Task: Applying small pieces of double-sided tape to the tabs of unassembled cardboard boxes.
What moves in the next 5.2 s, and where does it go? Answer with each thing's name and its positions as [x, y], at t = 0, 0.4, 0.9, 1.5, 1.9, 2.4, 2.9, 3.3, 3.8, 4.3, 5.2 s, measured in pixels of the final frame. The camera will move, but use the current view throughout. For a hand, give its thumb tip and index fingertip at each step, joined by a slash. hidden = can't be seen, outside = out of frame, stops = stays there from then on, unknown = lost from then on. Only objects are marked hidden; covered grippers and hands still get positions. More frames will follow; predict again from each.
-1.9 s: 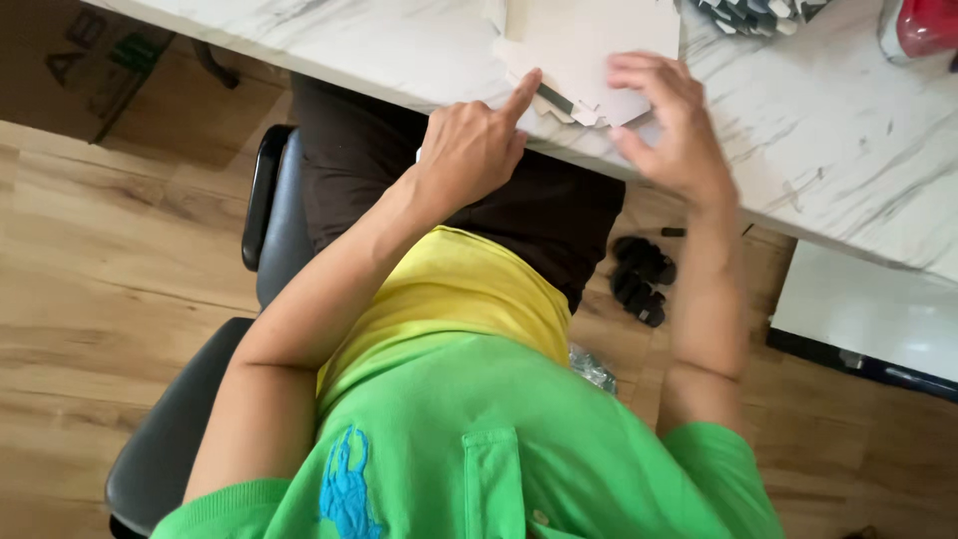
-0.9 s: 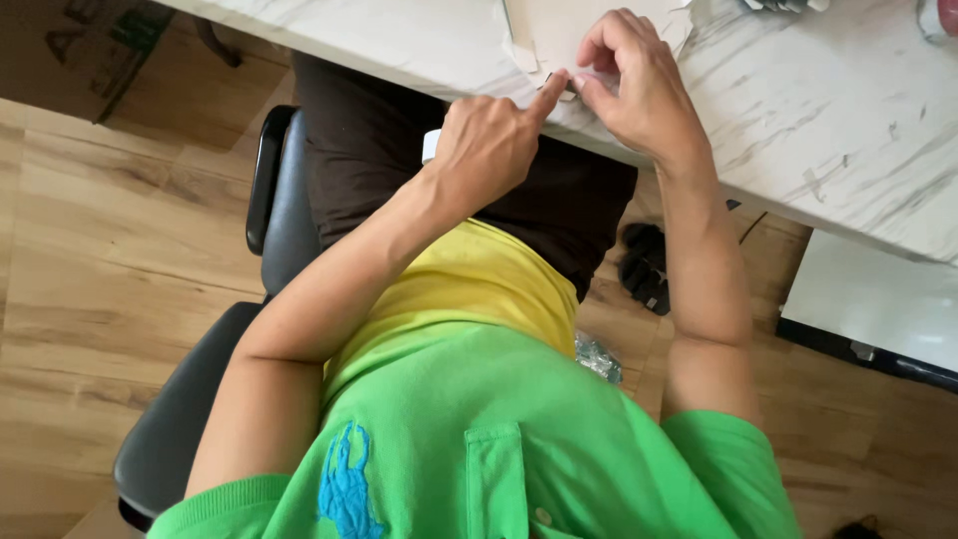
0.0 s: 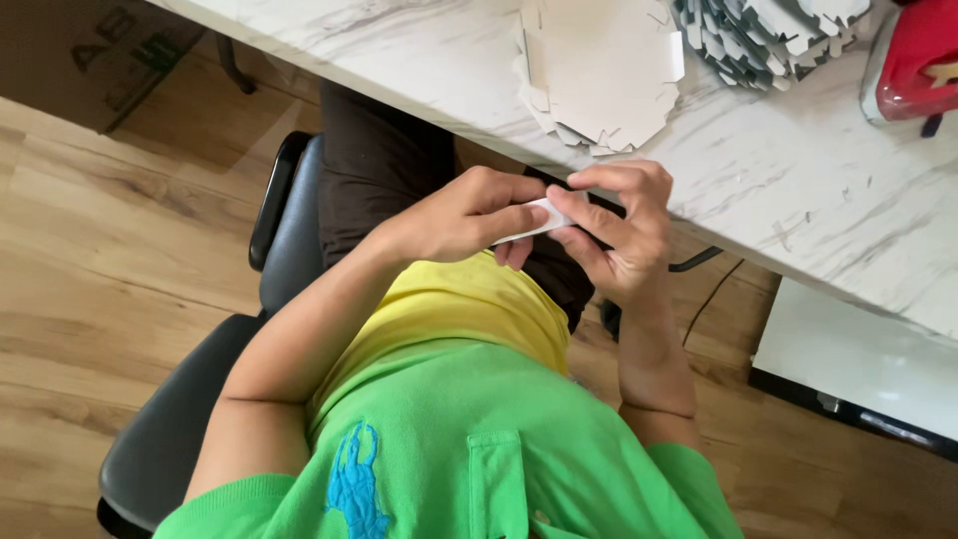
white double-sided tape roll: [534, 220] [517, 170] [443, 122] [430, 120] [451, 153] [455, 156] [514, 139] [522, 126] [502, 128] [452, 158] [449, 166]
flat white octagonal cardboard box blank: [600, 66] [600, 66] [600, 66] [590, 71] [597, 69] [596, 73] [579, 57] [579, 57] [579, 57] [592, 58] [596, 67]
left hand: [544, 217]/[537, 247] [540, 201]/[530, 212] [441, 94]/[418, 142] [490, 102]/[537, 69] [493, 94]/[541, 85] [498, 100]/[539, 88] [513, 90]/[529, 41] [519, 144]/[517, 157] [486, 132]/[496, 151] [523, 160]/[549, 116] [518, 159]/[571, 119]
right hand: [548, 228]/[550, 189] [540, 201]/[542, 194] [626, 118]/[625, 113] [564, 36]/[557, 27] [541, 45]/[527, 38] [538, 25]/[565, 29] [506, 163]/[516, 110] [527, 152]/[530, 128] [594, 200]/[594, 204] [562, 109]/[578, 54] [551, 93]/[556, 88]

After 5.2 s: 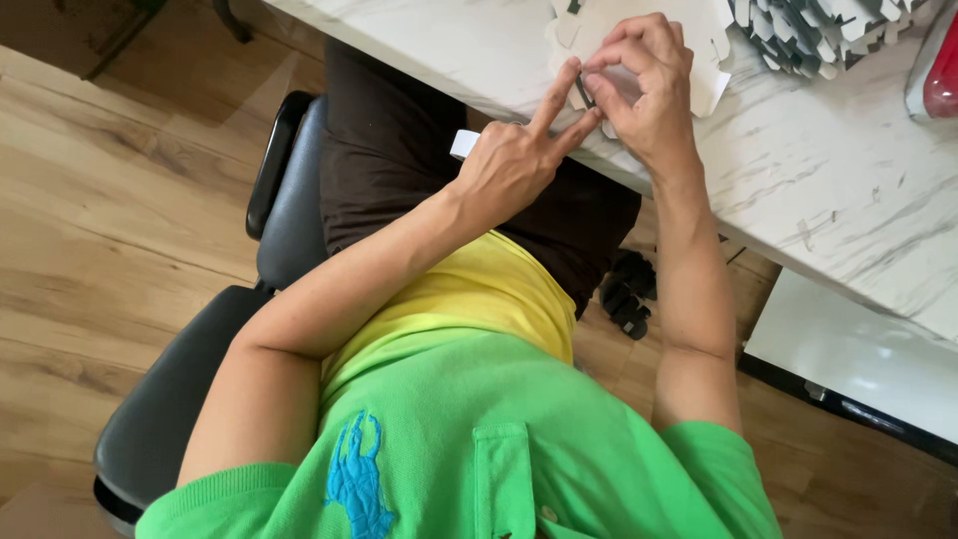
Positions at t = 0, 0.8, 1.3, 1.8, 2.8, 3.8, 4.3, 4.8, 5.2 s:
white double-sided tape roll: [467, 144] [565, 179] [564, 162] [518, 149] hidden [467, 133] [467, 135] [511, 154] [572, 180]
flat white octagonal cardboard box blank: [641, 45] [665, 59] [665, 59] [665, 59] [656, 38] [644, 56] [640, 59] [642, 56] [667, 52]
left hand: [541, 140]/[603, 100] [554, 135]/[585, 72] [568, 187]/[556, 200] [502, 149]/[507, 163] [547, 180]/[539, 187] [550, 129]/[604, 90] [549, 127]/[607, 93] [557, 137]/[595, 80] [548, 165]/[593, 91]
right hand: [587, 71]/[593, 66] [565, 208]/[574, 157] [577, 213]/[579, 180] [635, 210]/[656, 190] [655, 132]/[669, 95] [606, 55]/[609, 66] [587, 60]/[597, 54] [636, 22]/[636, 17] [570, 198]/[579, 153]

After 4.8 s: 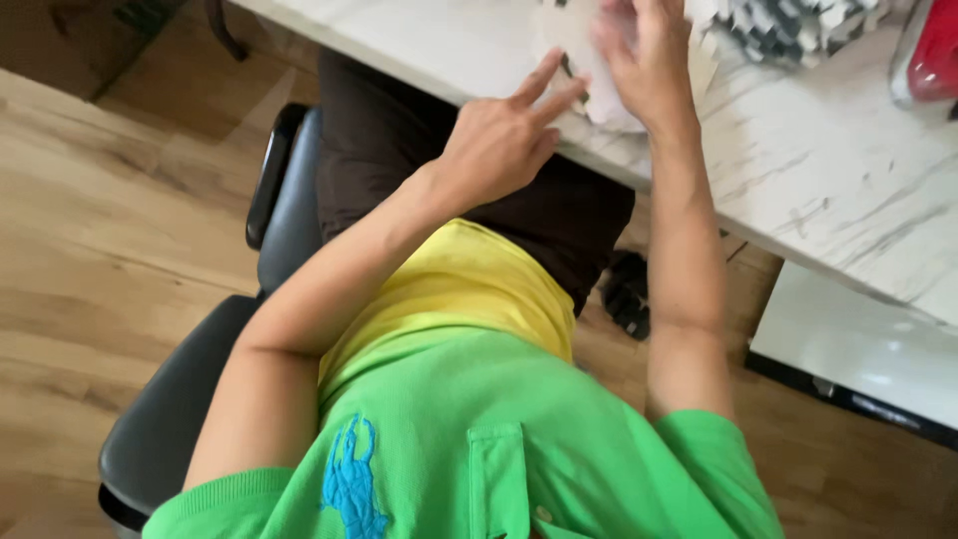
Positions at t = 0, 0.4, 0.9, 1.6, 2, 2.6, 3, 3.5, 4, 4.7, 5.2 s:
white double-sided tape roll: [500, 149] [557, 167] [548, 151] [541, 151] [522, 209] [446, 121] [447, 109] [448, 105] [480, 122] [555, 160] [537, 127]
flat white octagonal cardboard box blank: [623, 48] [643, 38] [643, 38] [643, 38] [636, 31] [626, 46] [626, 54] [621, 54] [625, 54] [645, 30] [645, 30]
left hand: [545, 132]/[580, 75] [533, 153]/[572, 78] [561, 174]/[546, 189] [526, 168]/[521, 194] [536, 171]/[500, 191] [556, 136]/[568, 51] [536, 125]/[576, 63] [528, 105]/[579, 64] [549, 119]/[565, 59] [547, 161]/[566, 174] [546, 156]/[566, 144]
right hand: [615, 16]/[615, 12] [556, 185]/[564, 141] [566, 185]/[573, 170] [667, 254]/[664, 239] [643, 121]/[665, 63] [575, 50]/outside [589, 29]/[595, 32] [568, 40]/[575, 37] [576, 13]/[597, 14] [554, 176]/[561, 120] [555, 159]/[559, 156]

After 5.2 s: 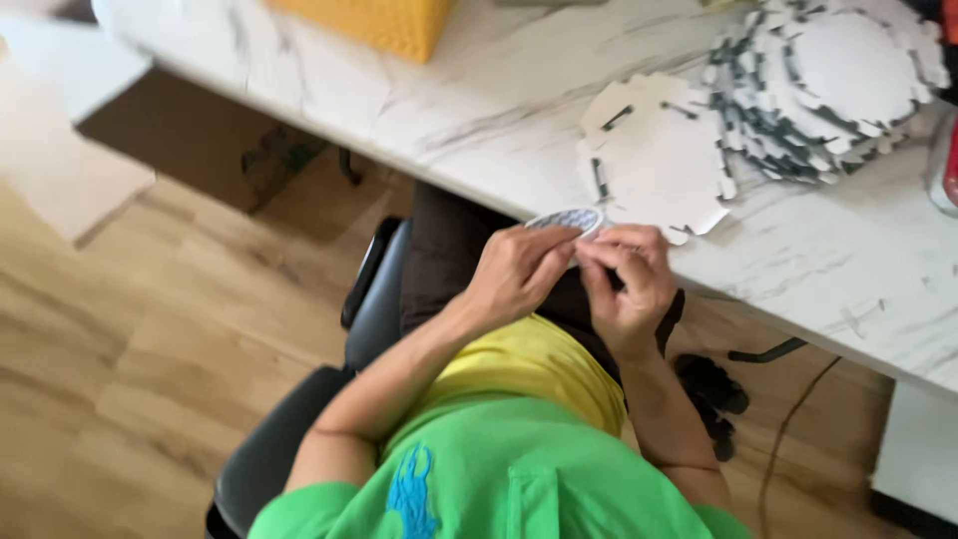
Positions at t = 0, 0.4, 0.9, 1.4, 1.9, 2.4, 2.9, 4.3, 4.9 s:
white double-sided tape roll: [566, 228] [556, 247] [532, 226] [513, 209] [515, 209] [517, 210] [588, 249] [546, 289] [518, 217]
flat white octagonal cardboard box blank: [656, 156] [701, 162] [679, 149] [673, 145] [674, 144] [676, 151] [706, 167] [687, 159] [669, 147]
left hand: [574, 247]/[590, 239] [540, 229]/[548, 246] [589, 231]/[606, 207] [596, 217]/[624, 185] [598, 218]/[627, 187] [599, 219]/[626, 191] [579, 202]/[611, 135] [561, 249]/[545, 274] [606, 231]/[615, 181]
right hand: [578, 249]/[581, 246] [697, 252]/[731, 208] [631, 189]/[660, 140] [635, 162]/[639, 159] [612, 161]/[615, 160] [611, 165]/[628, 119] [608, 225]/[616, 200] [692, 228]/[703, 182] [618, 189]/[642, 134]

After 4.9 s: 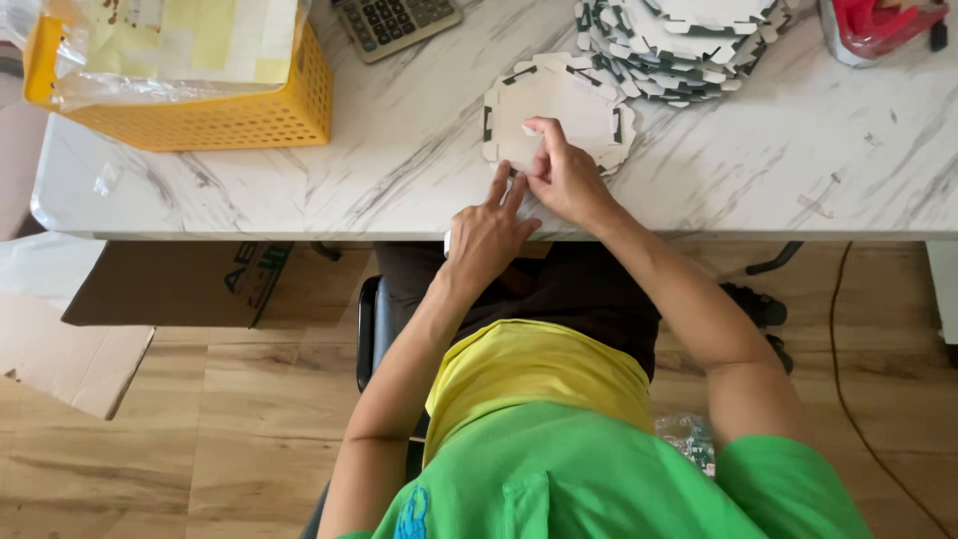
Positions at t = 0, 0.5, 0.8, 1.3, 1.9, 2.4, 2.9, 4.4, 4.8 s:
white double-sided tape roll: [449, 243] [451, 240] [452, 242] [451, 243] [479, 292] [492, 306] stops
flat white octagonal cardboard box blank: [555, 127] [555, 118] [553, 116] [557, 122] [566, 144] [559, 154] stops
left hand: [533, 224]/[522, 176] [534, 235]/[535, 180] [534, 235]/[535, 180] [534, 234]/[535, 182] [493, 261]/[495, 239] [500, 278]/[506, 267] [499, 276]/[504, 268] [505, 280]/[513, 268] [506, 281]/[513, 270]
right hand: [531, 180]/[528, 125] [512, 157]/[518, 163] [509, 164]/[511, 161] [505, 156]/[507, 113] [541, 224]/[546, 203] [556, 216]/[563, 217] [582, 180]/[585, 197] [898, 187]/[832, 217] [940, 199]/[860, 178]

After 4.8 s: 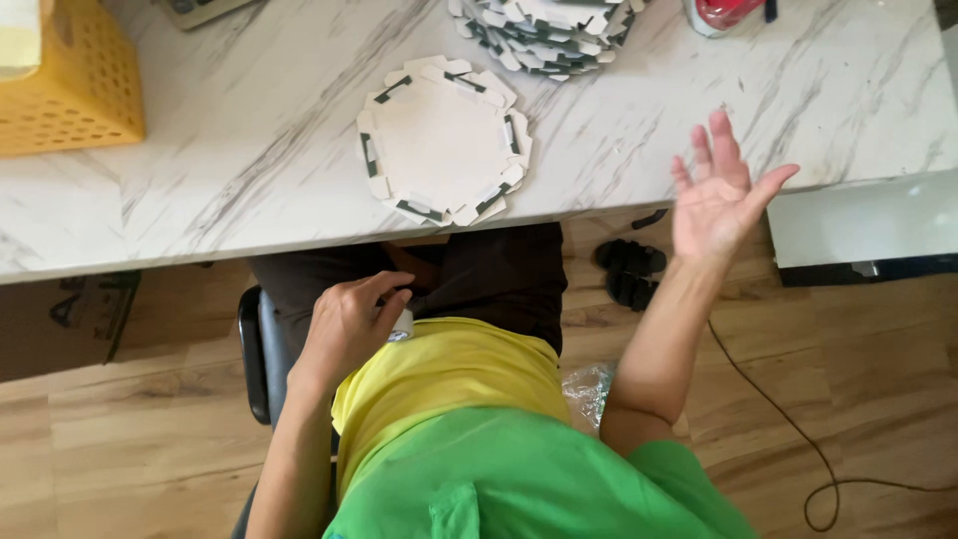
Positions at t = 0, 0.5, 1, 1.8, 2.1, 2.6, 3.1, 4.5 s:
flat white octagonal cardboard box blank: [443, 142] [443, 142] [440, 144] outside outside [537, 13] stops
left hand: [404, 295]/[410, 280] [408, 297]/[415, 282] [396, 295]/[401, 282] [385, 288]/[390, 297] [391, 288]/[397, 290] [401, 289]/[403, 282] [391, 287]/[389, 286] [403, 247]/[380, 196]
right hand: [791, 177]/[727, 159] [752, 171]/[717, 158] [426, 229]/[421, 199] outside [538, 19]/[539, 17] [576, 123]/[581, 167] [393, 223]/[408, 197] [470, 240]/[459, 202]

